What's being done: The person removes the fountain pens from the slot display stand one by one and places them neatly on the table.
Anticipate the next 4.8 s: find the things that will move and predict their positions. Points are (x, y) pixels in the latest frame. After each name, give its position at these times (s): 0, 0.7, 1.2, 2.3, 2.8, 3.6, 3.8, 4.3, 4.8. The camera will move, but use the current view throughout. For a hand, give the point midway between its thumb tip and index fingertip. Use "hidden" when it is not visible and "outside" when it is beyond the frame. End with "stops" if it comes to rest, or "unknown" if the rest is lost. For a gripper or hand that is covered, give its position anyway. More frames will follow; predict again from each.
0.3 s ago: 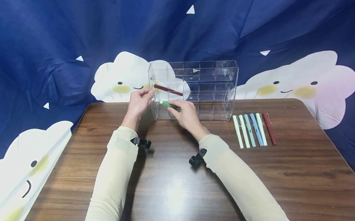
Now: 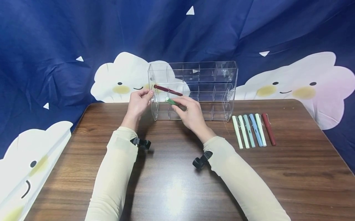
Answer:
bright green fountain pen: (175, 104) (187, 100) (199, 103) (221, 110) (235, 114) (262, 118) (269, 119) (278, 123) (279, 127)
right hand: (176, 103) (190, 99) (202, 102) (224, 106) (238, 108) (267, 110) (274, 111) (284, 115) (284, 118)

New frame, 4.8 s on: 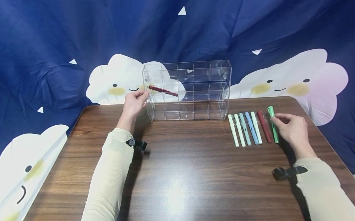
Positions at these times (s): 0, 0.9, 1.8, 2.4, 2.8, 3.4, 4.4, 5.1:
right hand: (278, 116) (278, 117) (265, 107) (249, 101) (237, 98) (215, 97) (188, 91) (175, 89)

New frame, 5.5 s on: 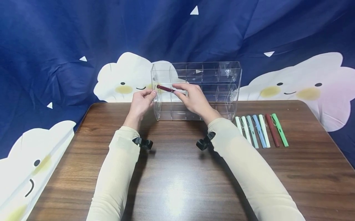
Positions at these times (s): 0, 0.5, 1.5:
dark red fountain pen: (171, 91) (171, 90) (176, 81)
right hand: (177, 89) (173, 89) (178, 81)

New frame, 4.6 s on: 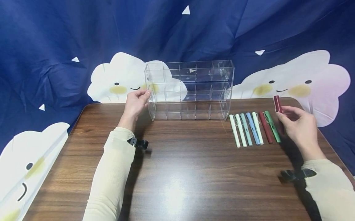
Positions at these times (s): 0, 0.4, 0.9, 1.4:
dark red fountain pen: (279, 114) (281, 119) (280, 124) (280, 123)
right hand: (284, 110) (285, 117) stops

